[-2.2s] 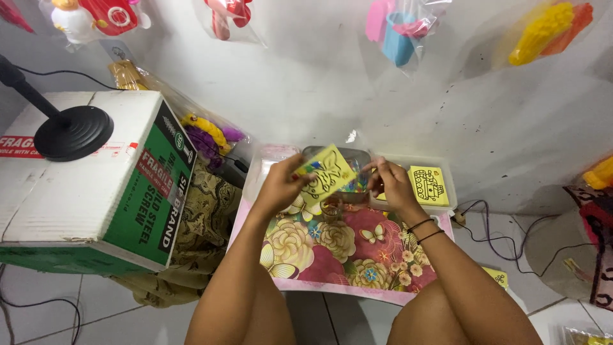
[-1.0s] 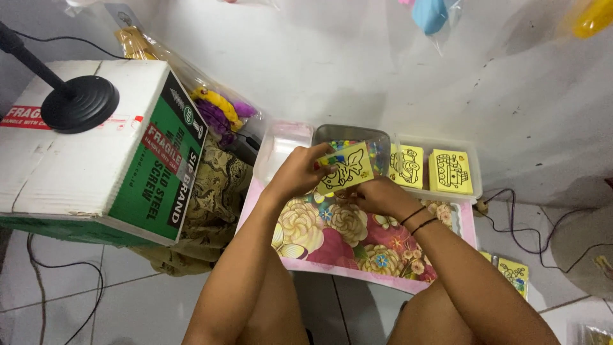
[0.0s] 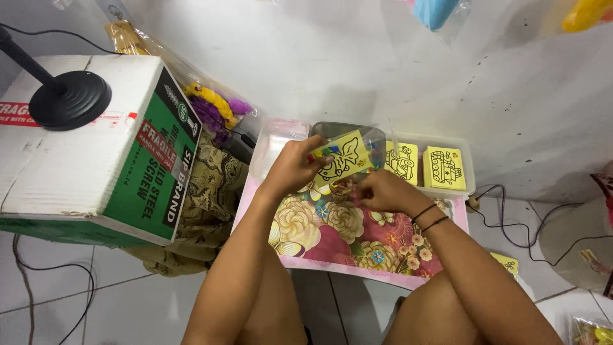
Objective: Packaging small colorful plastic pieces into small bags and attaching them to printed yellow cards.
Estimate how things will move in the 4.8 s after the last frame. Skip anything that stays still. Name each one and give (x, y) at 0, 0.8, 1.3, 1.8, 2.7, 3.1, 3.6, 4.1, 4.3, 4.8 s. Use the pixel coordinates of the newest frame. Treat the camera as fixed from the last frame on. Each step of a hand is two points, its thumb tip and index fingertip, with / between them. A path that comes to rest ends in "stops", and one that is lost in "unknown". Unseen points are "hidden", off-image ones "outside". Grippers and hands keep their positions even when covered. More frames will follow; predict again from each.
right hand: (363, 206)/(363, 202) (348, 224)/(348, 225) (350, 221)/(351, 220) (360, 215)/(352, 209) (341, 222)/(346, 219) (345, 221)/(349, 219) (348, 216)/(350, 215) (338, 228)/(340, 224) (336, 226)/(336, 223) (345, 222)/(346, 220)

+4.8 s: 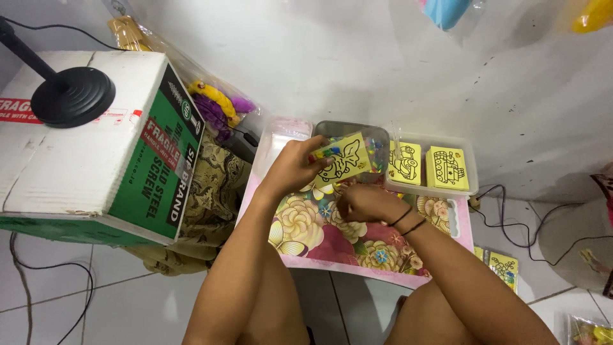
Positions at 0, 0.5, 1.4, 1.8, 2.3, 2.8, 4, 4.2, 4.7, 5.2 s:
yellow fish card in clear bag with colorful pieces: (342, 159) (345, 178) (360, 195) (358, 204) (357, 204) (358, 202) (358, 203) (359, 204) (362, 196) (365, 181)
left hand: (329, 164)/(329, 147) (332, 178)/(335, 163) (352, 198)/(350, 183) (357, 213)/(356, 203) (357, 209)/(354, 202) (356, 208)/(355, 201) (358, 212)/(362, 198) (359, 213)/(363, 199) (363, 206)/(363, 196) (365, 190)/(365, 173)
right hand: (347, 221)/(347, 218) (403, 163)/(404, 156) (383, 197)/(382, 192) (377, 205)/(375, 202) (389, 195)/(386, 188) (393, 189)/(391, 184) (384, 206)/(384, 204) (385, 206)/(385, 205) (387, 189)/(386, 194) (472, 133)/(420, 118)

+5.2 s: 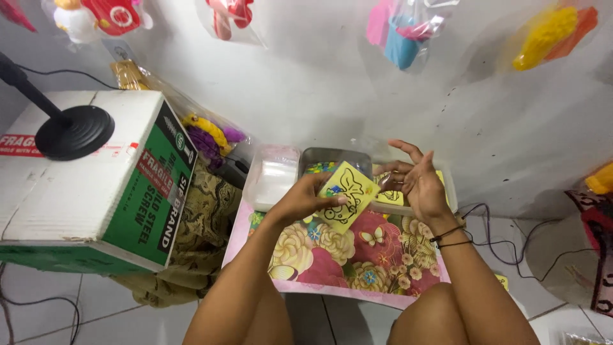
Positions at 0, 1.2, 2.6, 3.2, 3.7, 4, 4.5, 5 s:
yellow fish card in clear bag with colorful pieces: (346, 196) (349, 214) (365, 216) (369, 205) (363, 210) stops
left hand: (346, 205)/(347, 190) (325, 197)/(316, 172) (337, 202)/(337, 198) (341, 197)/(347, 179) (347, 194)/(347, 192) (344, 191)/(345, 192) (343, 197)/(343, 189) (342, 196)/(341, 191)
right hand: (434, 150)/(392, 139) (372, 196)/(368, 173) (388, 197)/(383, 190) (389, 190)/(388, 192) (383, 193)/(379, 195) (382, 195)/(378, 193) (390, 195)/(384, 198) (386, 192)/(381, 186)

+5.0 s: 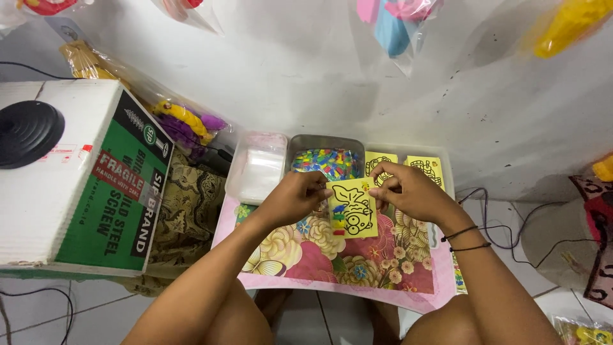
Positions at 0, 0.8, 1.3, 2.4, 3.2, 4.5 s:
yellow fish card in clear bag with colorful pieces: (352, 208) (355, 209) (350, 219) (353, 200) (398, 194) (570, 310)
left hand: (328, 195)/(328, 188) (331, 194)/(333, 188) (331, 198)/(333, 196) (331, 214)/(336, 174) (332, 189)/(332, 205) (297, 209)/(299, 212)
right hand: (377, 191)/(371, 184) (376, 199)/(372, 170) (375, 215)/(358, 181) (375, 194)/(367, 153) (415, 189)/(418, 148) (596, 315)/(609, 299)

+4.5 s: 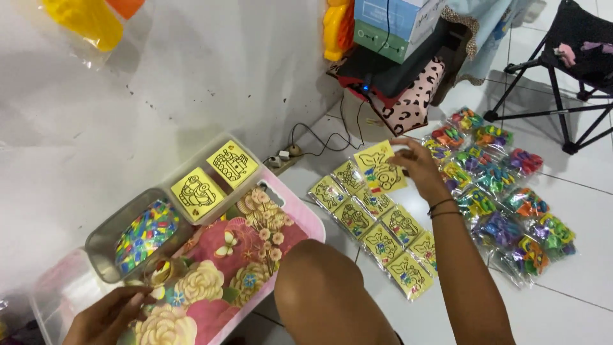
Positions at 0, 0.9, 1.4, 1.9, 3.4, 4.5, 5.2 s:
yellow fish card in clear bag with colorful pieces: (380, 169) (353, 172) (347, 172) (345, 176) hidden hidden hidden
left hand: (137, 302)/(149, 299) (93, 283)/(107, 288) unknown
right hand: (391, 159)/(389, 141) (360, 165)/(361, 163) (355, 169)/(356, 161) (348, 185)/(342, 174) (187, 322)/(193, 313) (187, 296)/(185, 290) (194, 289)/(194, 281)

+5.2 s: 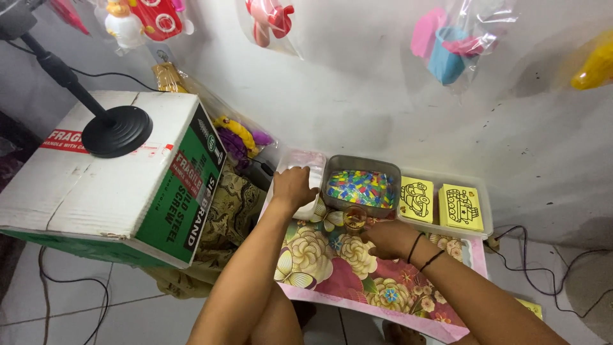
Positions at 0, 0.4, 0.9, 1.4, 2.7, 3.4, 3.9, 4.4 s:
small empty clear plastic bag: (305, 182) (347, 200) (365, 212) (370, 215) (382, 210) (379, 218) (379, 210) (375, 195)
left hand: (315, 191)/(304, 177) (335, 196)/(342, 181) (355, 215)/(367, 199) (353, 202)/(358, 178) (372, 219)/(371, 217) (374, 216)/(372, 217) (370, 224)/(371, 219) (357, 211)/(358, 206)
right hand: (372, 253)/(370, 245) (372, 222)/(375, 192) (375, 229)/(378, 171) (388, 213)/(387, 208) (402, 199)/(398, 169) (392, 216)/(386, 211) (397, 201)/(386, 206) (435, 208)/(435, 204)

